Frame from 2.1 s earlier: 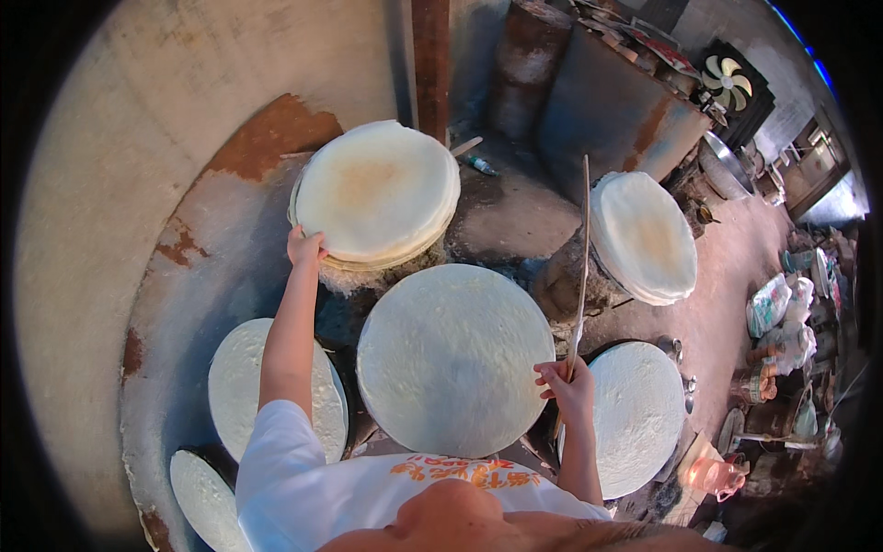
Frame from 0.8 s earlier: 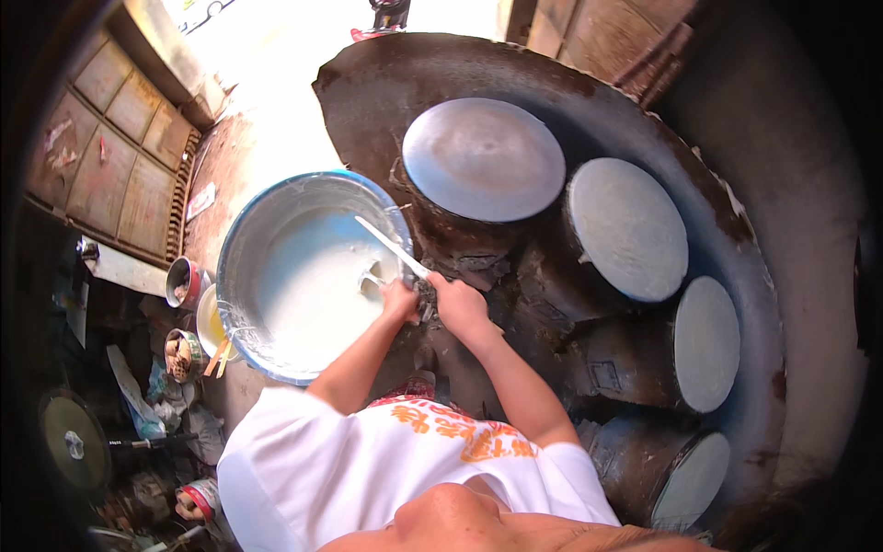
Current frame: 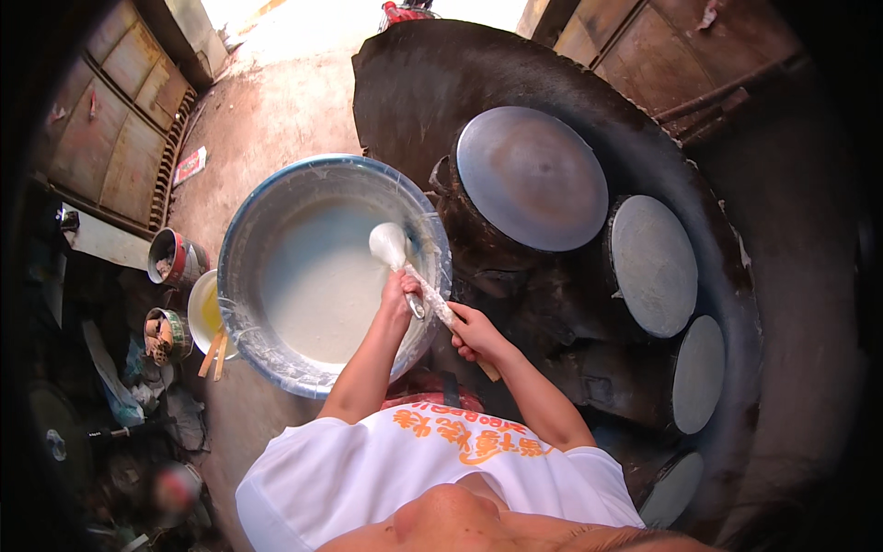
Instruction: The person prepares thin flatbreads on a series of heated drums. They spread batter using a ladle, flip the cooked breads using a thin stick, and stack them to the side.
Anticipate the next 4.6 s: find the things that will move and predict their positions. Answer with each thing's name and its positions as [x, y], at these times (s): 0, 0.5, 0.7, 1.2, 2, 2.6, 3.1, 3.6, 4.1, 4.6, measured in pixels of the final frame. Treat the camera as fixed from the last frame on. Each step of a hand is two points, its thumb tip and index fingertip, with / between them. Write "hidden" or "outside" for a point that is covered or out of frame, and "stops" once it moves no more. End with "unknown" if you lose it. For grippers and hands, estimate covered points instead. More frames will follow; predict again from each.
long flat wooden stick: [444, 312] [461, 131] [412, 222] [542, 268] [578, 248] [584, 184] [587, 184] [579, 168] [538, 150] [530, 152]
metal ladle: [399, 266] [203, 33] [305, 156] [468, 183] [572, 198] [532, 141] [519, 140] [499, 130] [544, 138] [535, 158]
left hand: [404, 268]/[401, 272] [193, 39]/[180, 125] [291, 165]/[274, 210] [441, 200]/[440, 216] [565, 213]/[579, 192] [521, 153]/[537, 133] [514, 158]/[524, 135] [487, 133]/[482, 139] [527, 149]/[523, 176] [524, 173]/[522, 195]
right hand: [451, 320]/[445, 306] [509, 246]/[480, 171] [448, 304]/[431, 270] [538, 318]/[536, 284] [550, 282]/[566, 271] [566, 230]/[570, 219] [556, 240]/[559, 227] [566, 225]/[568, 211] [552, 206]/[547, 194] [555, 203]/[546, 193]

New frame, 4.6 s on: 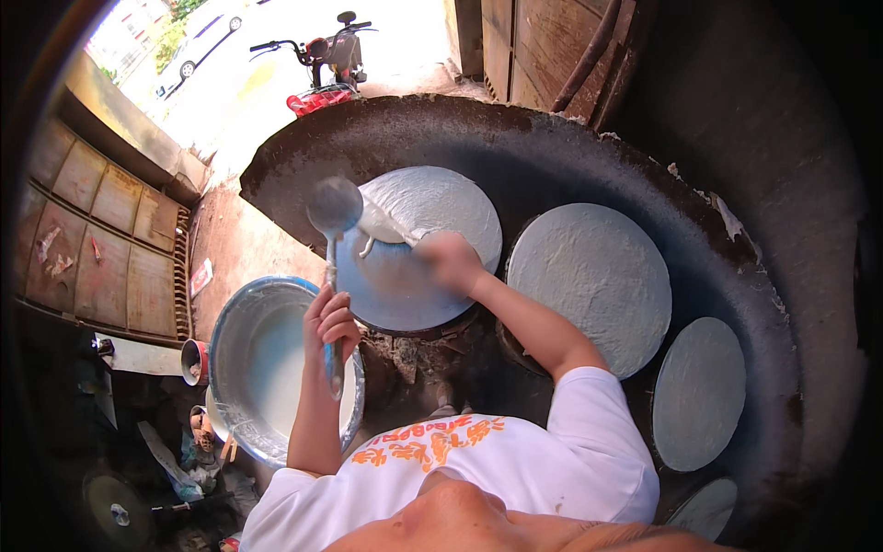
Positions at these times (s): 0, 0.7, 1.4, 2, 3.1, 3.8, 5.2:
long flat wooden stick: [393, 224] [409, 195] [426, 234] [405, 275] [436, 326] [433, 283] [448, 279]
metal ladle: [331, 265] [289, 261] [319, 307] [277, 307] [252, 335] [358, 296] [351, 334]
left hand: [327, 284]/[321, 311] [295, 287]/[289, 265] [332, 329]/[317, 306] [276, 336]/[277, 309] [256, 357]/[256, 325] [353, 323]/[357, 288] [332, 334]/[324, 357]
right hand: [440, 263]/[427, 257] [450, 238]/[439, 228] [487, 271]/[470, 255] [430, 354]/[430, 334] [435, 355]/[441, 342] [458, 320]/[461, 305] [439, 358]/[447, 341]

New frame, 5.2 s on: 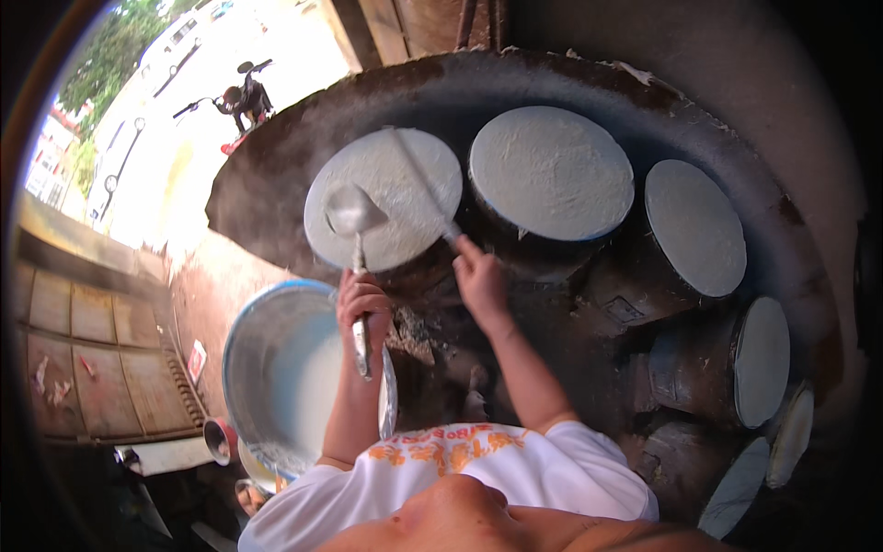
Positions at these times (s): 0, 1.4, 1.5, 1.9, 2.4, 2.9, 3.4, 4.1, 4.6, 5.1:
long flat wooden stick: [428, 193] [649, 547] [651, 546] outside outside outside outside outside [583, 432] [372, 356]
metal ladle: [359, 262] hidden hidden hidden hidden hidden hidden hidden hidden [353, 383]
left hand: [339, 270]/[339, 296] [680, 493]/[679, 494] [663, 523]/[666, 525] outside outside unknown
right hand: [448, 270]/[449, 252] outside outside outside outside outside outside outside [588, 502]/[598, 490] [396, 366]/[400, 363]

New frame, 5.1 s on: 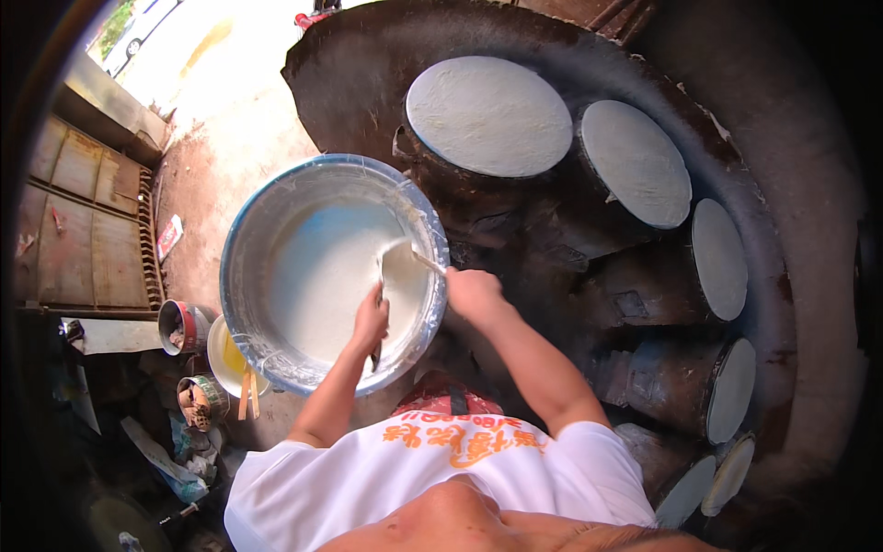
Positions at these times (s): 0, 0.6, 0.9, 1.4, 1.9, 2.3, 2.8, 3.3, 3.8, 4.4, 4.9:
long flat wooden stick: [428, 262] [430, 318] [415, 305] [388, 335] [611, 524] outside outside outside outside outside outside
metal ladle: [381, 290] [385, 273] [282, 239] [290, 293] [630, 511] outside outside outside outside [637, 549] [630, 540]
left hand: [386, 301]/[379, 281] [387, 271]/[385, 287] [281, 256]/[278, 306] [282, 298]/[279, 302] [598, 510]/[622, 514] outside outside outside outside [631, 539]/[636, 547] [615, 533]/[627, 537]
right hand: [455, 278]/[455, 278] [448, 340]/[442, 316] [452, 365]/[443, 317] [413, 389]/[404, 357] [561, 546]/[582, 531] outside outside outside outside outside outside

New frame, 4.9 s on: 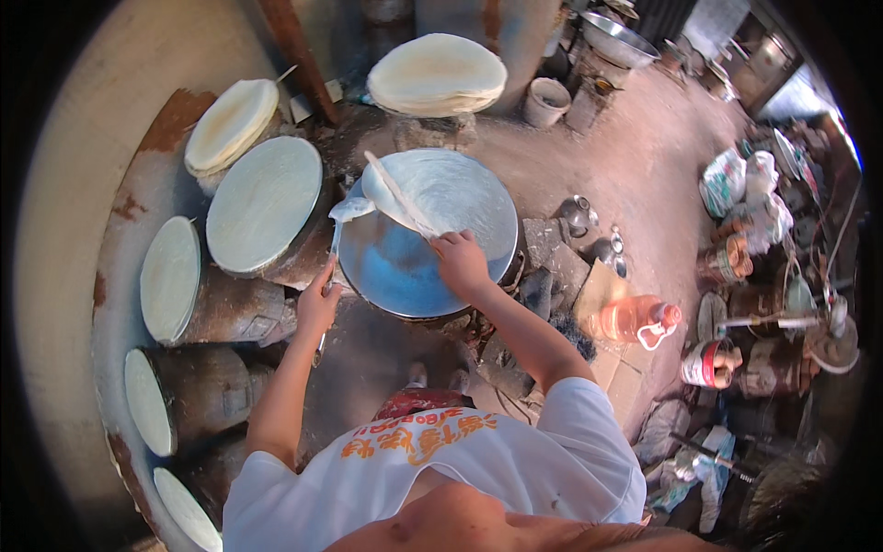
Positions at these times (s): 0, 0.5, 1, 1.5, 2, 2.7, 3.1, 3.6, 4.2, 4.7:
long flat wooden stick: [403, 200] [414, 237] [414, 232] [426, 248] [439, 302] [417, 293] [473, 276] [473, 285] [490, 279] [425, 308]
metal ladle: [335, 246] [347, 285] [357, 313] [348, 307] [298, 276] [240, 307] [312, 311] [425, 295] [392, 269] [397, 312]
left hand: [342, 287]/[335, 257] [356, 327]/[347, 296] [359, 361]/[353, 332] [357, 351]/[348, 322] [303, 317]/[301, 278] [246, 345]/[246, 302] [320, 343]/[320, 301] [424, 316]/[431, 283] [396, 263]/[383, 280] [406, 309]/[394, 328]
right hand: [452, 254]/[440, 243] [477, 253]/[462, 243] [490, 246]/[477, 237] [505, 264]/[487, 248] [445, 353]/[448, 330] [391, 329]/[401, 317] [469, 336]/[475, 321] [492, 329]/[494, 313] [515, 338]/[516, 319] [429, 358]/[436, 340]

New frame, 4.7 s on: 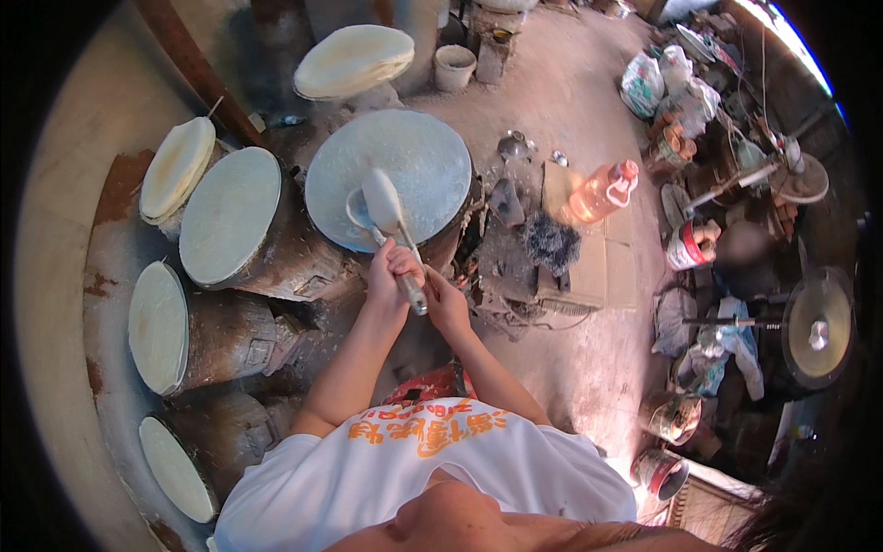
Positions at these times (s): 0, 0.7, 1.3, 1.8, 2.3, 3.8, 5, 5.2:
long flat wooden stick: [407, 241] [311, 341] [222, 436] [215, 244] [196, 234] [287, 118] [223, 80] [242, 48]
metal ladle: [382, 241] [278, 450] hidden hidden hidden hidden hidden hidden
thin round flatbread: [229, 215] [229, 215] [229, 215] [229, 215] [229, 215] [229, 216] [218, 193] [220, 192]
left hand: [390, 237]/[385, 257] [310, 479]/[332, 496] outside outside [164, 521]/[161, 520] [201, 265]/[201, 257] [170, 263]/[151, 256] [169, 273]/[149, 264]
right hand: [427, 287]/[428, 268] [399, 331]/[383, 321] [268, 422]/[270, 415] [203, 289]/[213, 299] [189, 290]/[194, 294] [297, 190]/[308, 188] [231, 120]/[240, 105] [241, 108]/[255, 92]

